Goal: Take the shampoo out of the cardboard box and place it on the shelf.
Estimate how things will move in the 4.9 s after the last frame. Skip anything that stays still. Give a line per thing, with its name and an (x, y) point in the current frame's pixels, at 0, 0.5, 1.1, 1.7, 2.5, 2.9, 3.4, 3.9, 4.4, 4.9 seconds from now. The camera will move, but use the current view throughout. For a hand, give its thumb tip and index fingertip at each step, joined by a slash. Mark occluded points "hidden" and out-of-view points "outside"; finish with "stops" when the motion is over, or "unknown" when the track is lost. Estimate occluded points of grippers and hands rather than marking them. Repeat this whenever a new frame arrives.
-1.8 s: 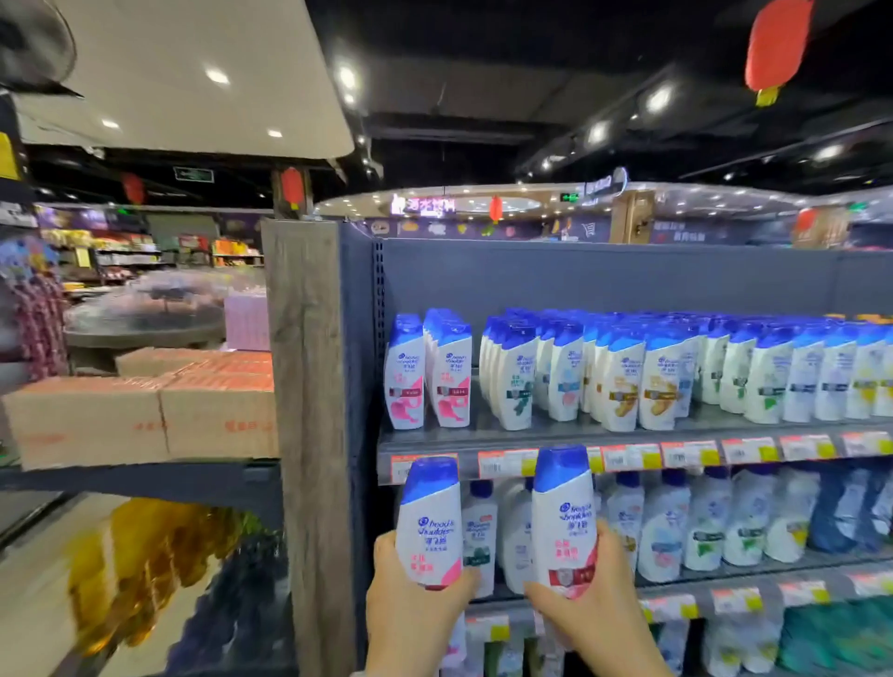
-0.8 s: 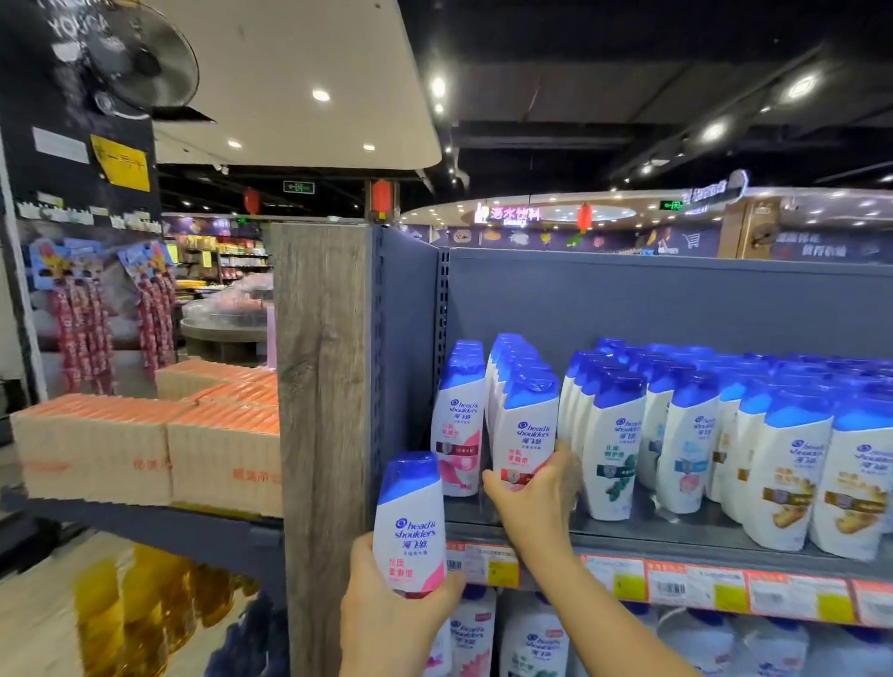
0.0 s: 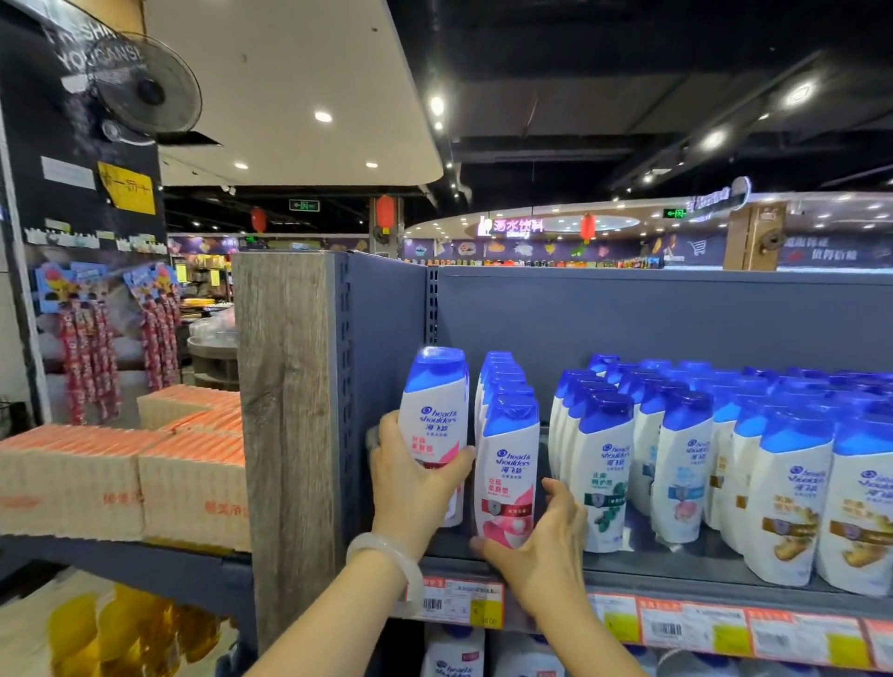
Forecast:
pink-label shampoo bottle: (434, 426) (438, 463) (435, 469) stops
left hand: (484, 451)/(429, 413) (479, 485)/(427, 436) (463, 525)/(425, 492) (469, 539)/(413, 494) outside outside outside outside outside outside
right hand: (471, 539)/(544, 473) (460, 536)/(527, 475) (469, 525)/(528, 490) (466, 533)/(538, 484) outside outside outside outside outside outside

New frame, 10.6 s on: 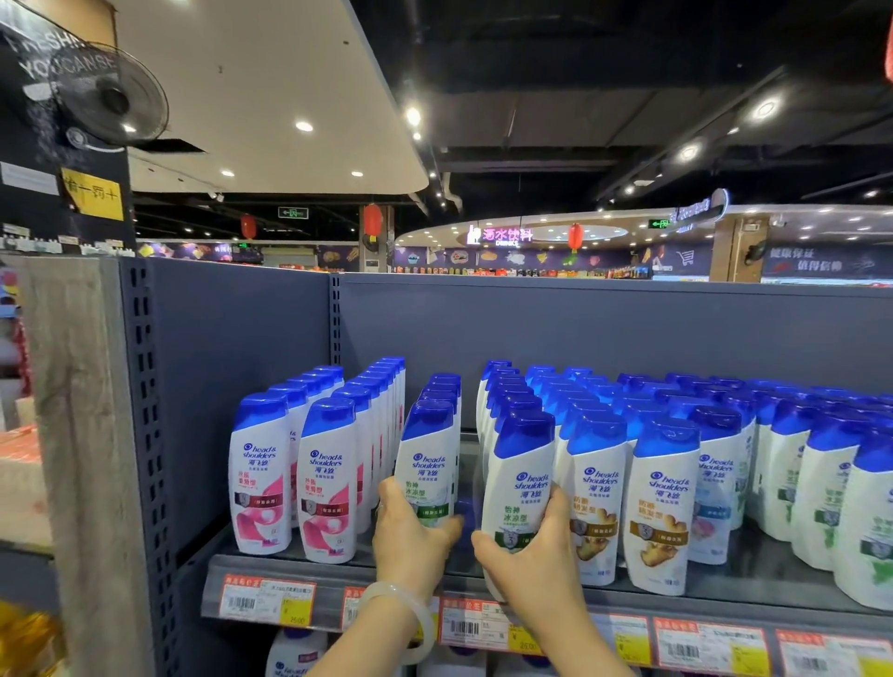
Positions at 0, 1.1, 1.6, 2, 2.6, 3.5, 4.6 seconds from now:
green-label shampoo bottle: (518, 489) (506, 465) (503, 477) (507, 478) (512, 476) (508, 488) (508, 488)
left hand: (461, 518)/(416, 486) (453, 541)/(403, 459) (445, 539)/(410, 463) (445, 535)/(418, 465) (450, 539)/(421, 466) (402, 598)/(390, 521) outside
right hand: (467, 532)/(523, 478) (463, 501)/(509, 454) (459, 518)/(510, 475) (469, 521)/(530, 481) (475, 516)/(539, 480) (442, 565)/(487, 511) outside

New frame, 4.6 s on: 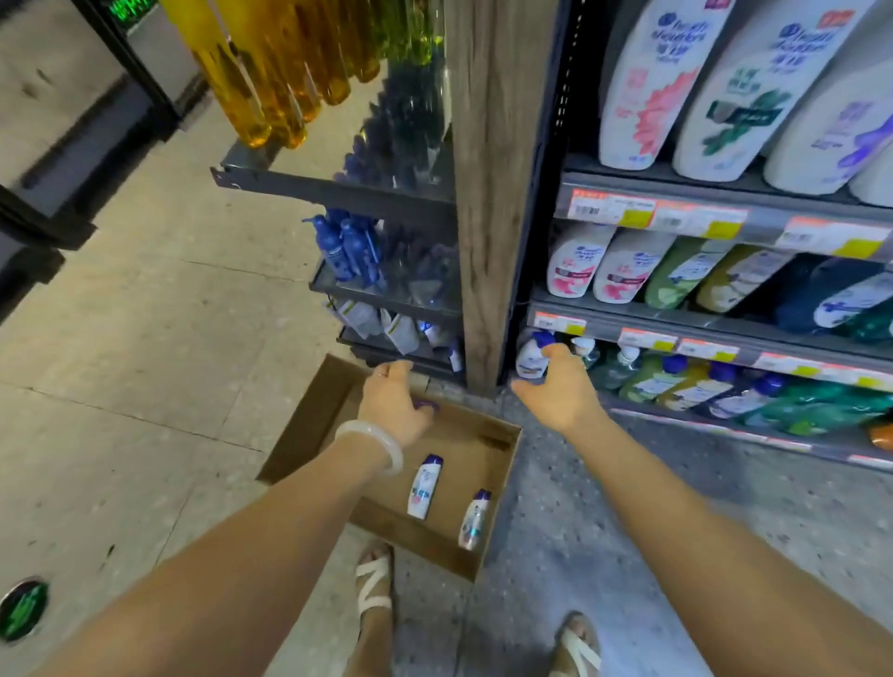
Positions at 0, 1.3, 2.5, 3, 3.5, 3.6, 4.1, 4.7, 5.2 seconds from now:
light-blue-label shampoo bottle: (424, 486) (422, 464) hidden hidden hidden hidden hidden hidden hidden
light-blue-label shampoo bottle: (474, 519) (464, 473) hidden hidden hidden hidden hidden hidden hidden
left hand: (428, 404)/(407, 360) (426, 481)/(409, 465) unknown
right hand: (509, 382)/(517, 365) (440, 485)/(468, 464) unknown

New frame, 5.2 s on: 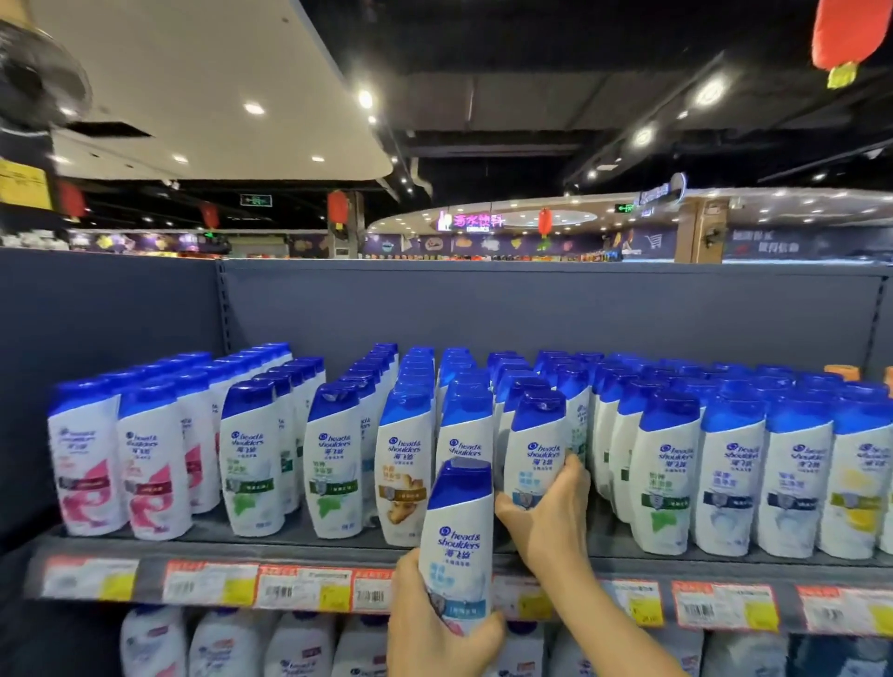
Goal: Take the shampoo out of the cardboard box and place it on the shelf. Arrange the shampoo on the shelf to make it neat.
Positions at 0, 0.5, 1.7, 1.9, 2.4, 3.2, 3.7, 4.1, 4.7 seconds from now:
light-blue-label shampoo bottle: (456, 554) (458, 559) (619, 504) (624, 496) (623, 468) (600, 468) stops
left hand: (502, 590)/(447, 529) (501, 606)/(440, 544) (652, 562)/(611, 524) (664, 560)/(608, 518) (628, 535)/(582, 473) (585, 549)/(573, 493) (591, 554)/(582, 504) (551, 441)/(542, 416) (531, 386)/(511, 373)
right hand: (492, 494)/(547, 447) (493, 499)/(550, 449) (585, 527)/(628, 487) (581, 511)/(631, 484) (578, 474)/(632, 451) (562, 469)/(610, 437) (593, 473)/(622, 425) (600, 396)/(609, 357) (588, 427)/(580, 389)

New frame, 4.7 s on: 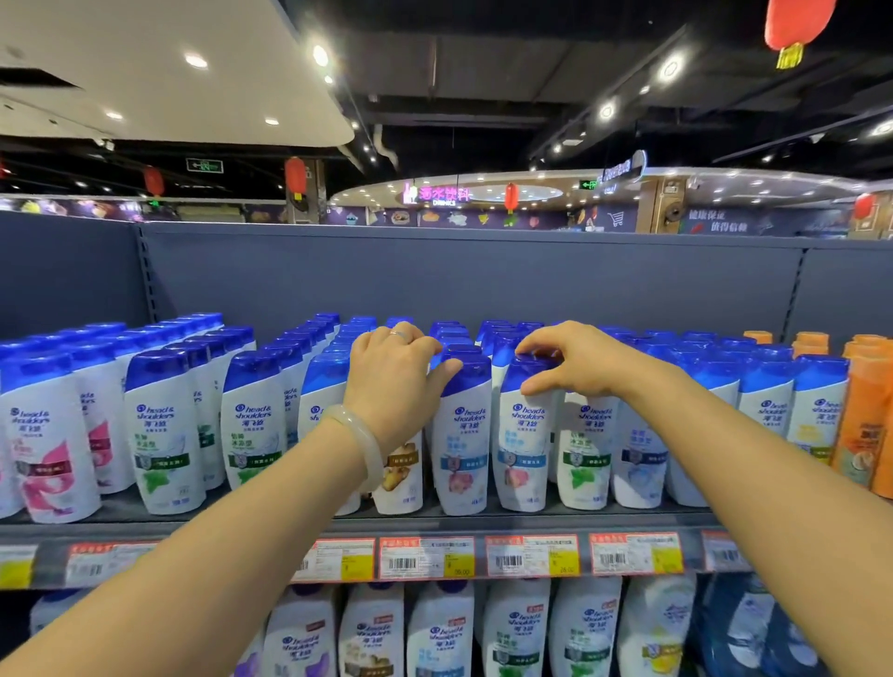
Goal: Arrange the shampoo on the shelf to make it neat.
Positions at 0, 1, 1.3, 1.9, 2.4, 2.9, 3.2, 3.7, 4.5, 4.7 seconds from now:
left hand: (455, 350)/(439, 339) (399, 360)/(410, 335) (258, 329)/(262, 327) (268, 358)/(271, 344) (269, 356)/(271, 344) (260, 365)/(262, 340) (244, 364)/(247, 349) (276, 368)/(276, 347) (260, 378)/(270, 344) (261, 381)/(270, 344)
right hand: (515, 391)/(511, 355) (455, 367)/(465, 340) (439, 347)/(441, 331) (387, 370)/(393, 351) (394, 371)/(394, 352) (393, 371)/(394, 352) (394, 368)/(393, 350) (392, 370)/(393, 352) (392, 369)/(393, 351) (419, 342)/(418, 337)

